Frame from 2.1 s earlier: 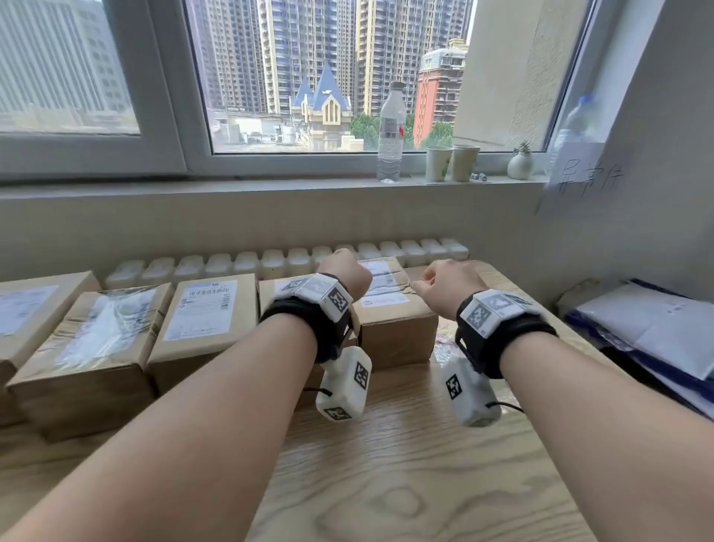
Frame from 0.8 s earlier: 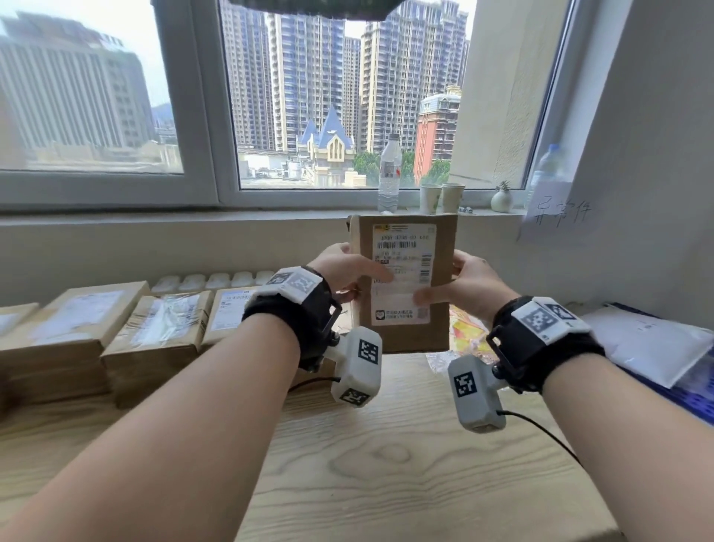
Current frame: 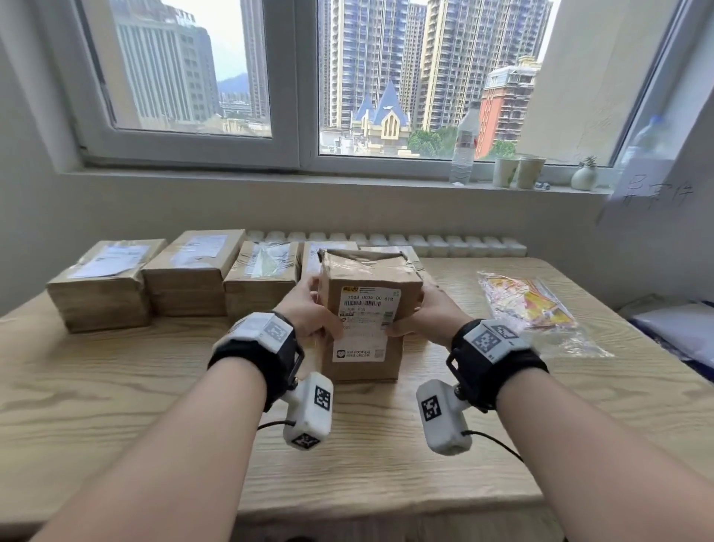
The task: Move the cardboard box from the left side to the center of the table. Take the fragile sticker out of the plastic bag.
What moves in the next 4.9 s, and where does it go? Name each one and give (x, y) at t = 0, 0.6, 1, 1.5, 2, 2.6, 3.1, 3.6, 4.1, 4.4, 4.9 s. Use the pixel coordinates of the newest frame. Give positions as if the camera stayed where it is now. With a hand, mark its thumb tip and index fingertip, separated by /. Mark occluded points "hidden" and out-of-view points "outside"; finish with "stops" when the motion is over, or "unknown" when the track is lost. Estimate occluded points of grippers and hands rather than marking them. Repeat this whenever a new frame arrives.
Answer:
clear plastic bag of stickers: (533, 310) (533, 310) (533, 310) (533, 310) (531, 304) (523, 337) (518, 340) (518, 336) (527, 331) stops
left hand: (340, 340)/(336, 290) (310, 358)/(309, 360) (429, 354)/(434, 364) (492, 328)/(493, 335) (491, 332)/(501, 334) (465, 358)/(472, 347) (465, 348)/(472, 344) (492, 348)/(490, 353) (482, 347)/(484, 339) (497, 342)/(481, 338) (490, 346)/(484, 347)
right hand: (388, 337)/(390, 299) (407, 338)/(421, 287) (486, 339)/(487, 312) (546, 361)/(531, 324) (547, 351)/(538, 350) (502, 379)/(522, 362) (496, 402)/(510, 380) (514, 332)/(521, 341) (510, 338)/(513, 343) (508, 331)/(512, 338) (504, 329)/(509, 338)

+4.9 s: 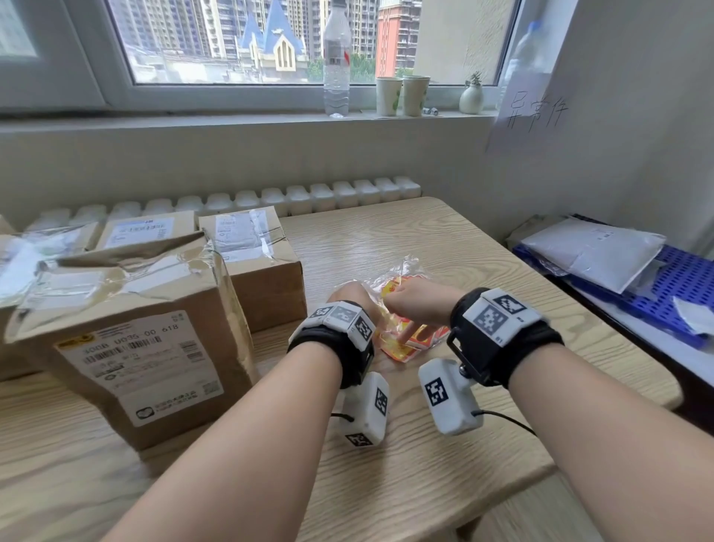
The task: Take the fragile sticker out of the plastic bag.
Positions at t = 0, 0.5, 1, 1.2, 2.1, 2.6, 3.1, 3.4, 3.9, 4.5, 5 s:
clear plastic bag of stickers: (406, 318) (404, 331) (376, 342) (373, 343) (368, 332) (378, 337) (404, 382) stops
yellow and red fragile sticker: hidden hidden hidden hidden hidden (373, 288) (365, 271) (354, 258) (388, 247) (420, 262) (402, 241)
left hand: (378, 320)/(370, 323) (378, 291)/(376, 302) (368, 299)/(375, 302) (370, 296)/(367, 291) (367, 313)/(369, 307) (385, 304)/(369, 305) (357, 255)/(340, 241) (346, 242)/(339, 243) (331, 260)/(345, 270) (318, 297)/(323, 309) (341, 228)/(357, 263)
right hand: (387, 302)/(393, 314) (371, 293)/(397, 293) (403, 319)/(400, 303) (411, 309)/(408, 302) (384, 292)/(384, 286) (387, 268)/(392, 275) (412, 275)/(412, 256) (369, 258)/(391, 214) (421, 244)/(440, 231) (464, 237)/(453, 232) (438, 234)/(451, 218)

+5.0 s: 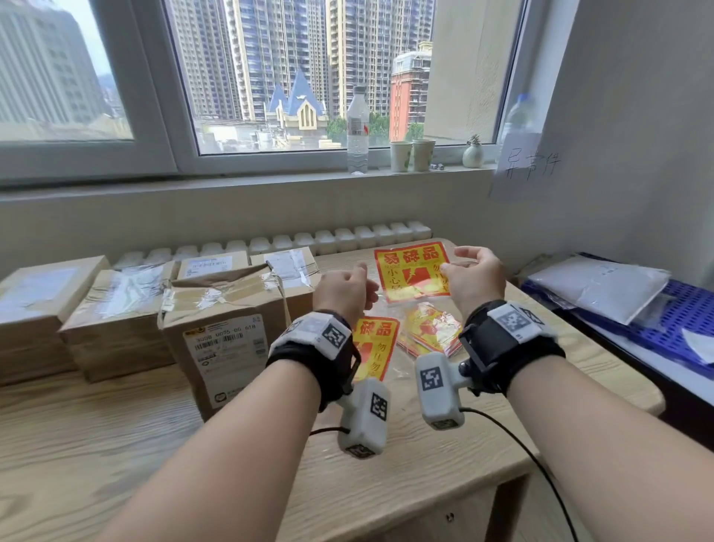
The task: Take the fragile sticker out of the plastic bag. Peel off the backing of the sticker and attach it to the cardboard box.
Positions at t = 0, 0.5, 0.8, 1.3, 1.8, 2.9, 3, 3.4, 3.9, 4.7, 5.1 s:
yellow and red fragile sticker: (413, 272) (385, 234) (381, 231) (393, 261) (387, 288) (389, 211) (388, 212) (363, 212) (282, 206) (244, 227) (211, 205)
white backing paper: hidden hidden hidden hidden hidden (343, 210) (330, 212) (200, 213) outside (11, 474) (11, 474)
left hand: (366, 261)/(378, 288) (369, 267)/(368, 276) (362, 273)/(366, 271) (369, 251)/(373, 256) (384, 246)/(382, 249) (313, 207)/(323, 210) (294, 201)/(303, 204) (176, 190)/(194, 197) (8, 306)/(44, 296) (76, 358)/(81, 358) (133, 186)/(163, 223)
right hand: (440, 265)/(450, 253) (378, 270)/(421, 233) (383, 263)/(420, 234) (391, 242)/(383, 239) (379, 244)/(377, 243) (423, 185)/(416, 198) (427, 188)/(419, 199) (420, 194)/(407, 200) (331, 181)/(314, 185) (288, 195)/(272, 207) (241, 157)/(231, 180)

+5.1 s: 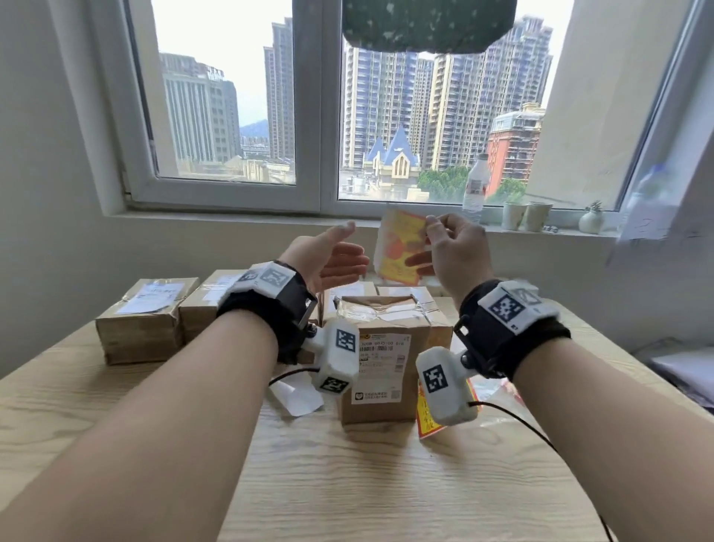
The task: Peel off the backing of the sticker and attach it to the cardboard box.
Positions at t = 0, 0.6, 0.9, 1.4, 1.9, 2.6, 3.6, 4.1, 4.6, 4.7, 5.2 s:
cardboard box with crumpled taped end: (382, 360) (382, 360) (382, 360) (382, 360) (382, 360) (382, 360) (382, 362) (384, 366) (454, 259) (471, 244) (481, 258)
yellow and red fragile sticker: (402, 246) (369, 248) (382, 258) (377, 277) (376, 292) (379, 307) (380, 310) (380, 305) (446, 196) (463, 188) (477, 229)
left hand: (354, 227)/(361, 254) (356, 256)/(356, 252) (365, 277)/(366, 263) (354, 287)/(343, 275) (363, 297)/(340, 278) (364, 301)/(357, 294) (340, 300)/(334, 296) (359, 354)/(350, 342) (433, 242)/(414, 234) (458, 230)/(435, 225) (468, 261)/(463, 251)
right hand: (431, 215)/(421, 231) (402, 253)/(404, 265) (409, 271)/(409, 266) (405, 283)/(405, 271) (398, 297)/(400, 290) (403, 299)/(399, 300) (411, 293)/(409, 294) (381, 317)/(401, 332) (464, 233)/(473, 227) (484, 222)/(494, 217) (496, 247)/(498, 237)

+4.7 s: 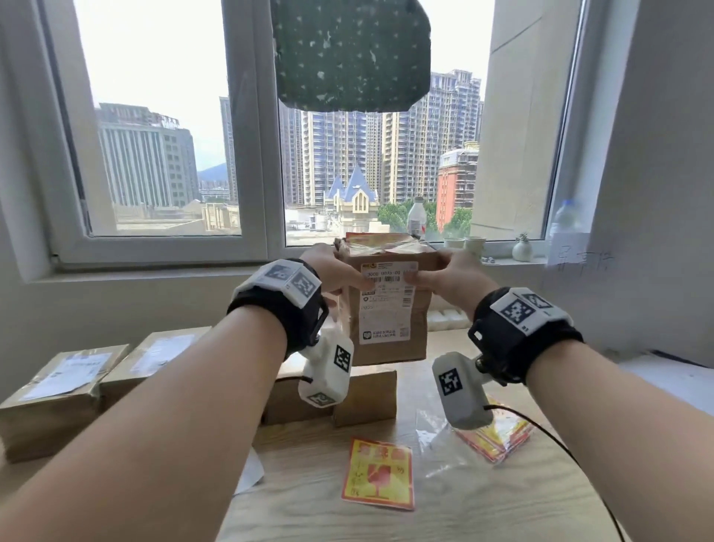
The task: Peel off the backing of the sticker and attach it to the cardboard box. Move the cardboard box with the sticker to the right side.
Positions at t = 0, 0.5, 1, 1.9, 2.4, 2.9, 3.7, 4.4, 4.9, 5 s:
cardboard box with crumpled taped end: (385, 300) (413, 299) (413, 328) (404, 340) stops
cardboard box with smooth taped end: (364, 391) (364, 391) (364, 391) (364, 368) (367, 371) (370, 369) (349, 370) (307, 415) (306, 410) (304, 408)
yellow and red fragile sticker: (382, 241) (411, 272) (412, 303) stops
left hand: (378, 283)/(359, 278) (404, 304)/(398, 295) (400, 330)/(399, 321) (349, 342)/(342, 343) unknown
right hand: (401, 274)/(412, 267) (428, 288)/(430, 278) (432, 316)/(432, 308) (374, 357)/(381, 363) (376, 367)/(379, 369) (382, 372)/(384, 367) (372, 394)/(368, 367) (330, 432)/(327, 412) (323, 435)/(329, 400) (322, 439)/(333, 397)

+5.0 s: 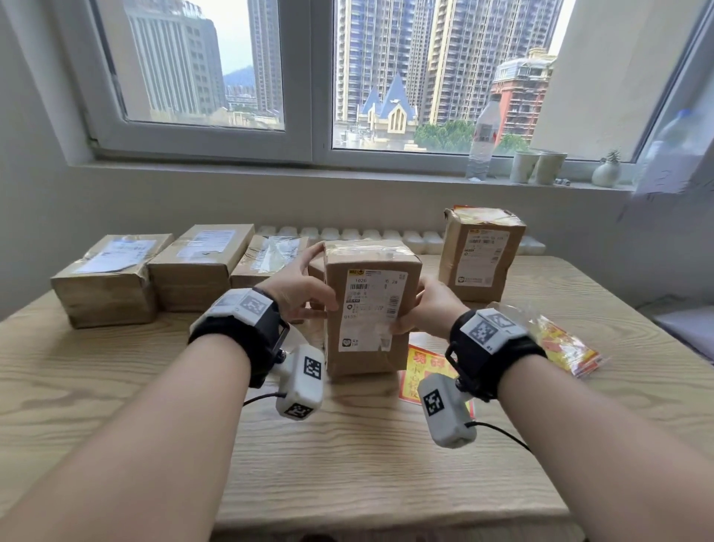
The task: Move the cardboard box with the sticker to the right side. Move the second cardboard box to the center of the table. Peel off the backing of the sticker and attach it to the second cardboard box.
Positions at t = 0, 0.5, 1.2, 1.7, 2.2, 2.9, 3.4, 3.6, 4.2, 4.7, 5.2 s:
yellow and red fragile sticker: (425, 374) (425, 374) (433, 391) (453, 310) (469, 274) (464, 273) (435, 271) (437, 265) (420, 191) (404, 179) (394, 187)
white backing paper: hidden hidden hidden hidden hidden hidden hidden hidden (319, 214) (237, 288) (261, 331)
left hand: (334, 310)/(329, 247) (340, 347)/(337, 296) (336, 328)/(330, 292) (371, 233)/(369, 243) (402, 277)/(405, 283) (399, 275)/(402, 278) (410, 229)/(416, 228) (423, 223)/(418, 225) (262, 228)/(272, 232) (250, 316)/(244, 304) (283, 262)/(287, 265)
right hand: (388, 340)/(396, 302) (418, 369)/(418, 325) (431, 354)/(429, 352) (450, 255)/(446, 259) (481, 214)/(477, 225) (474, 217)/(472, 225) (405, 224)/(413, 226) (420, 218)/(421, 219) (472, 166)/(477, 174) (440, 163)/(429, 179) (425, 172)/(417, 185)

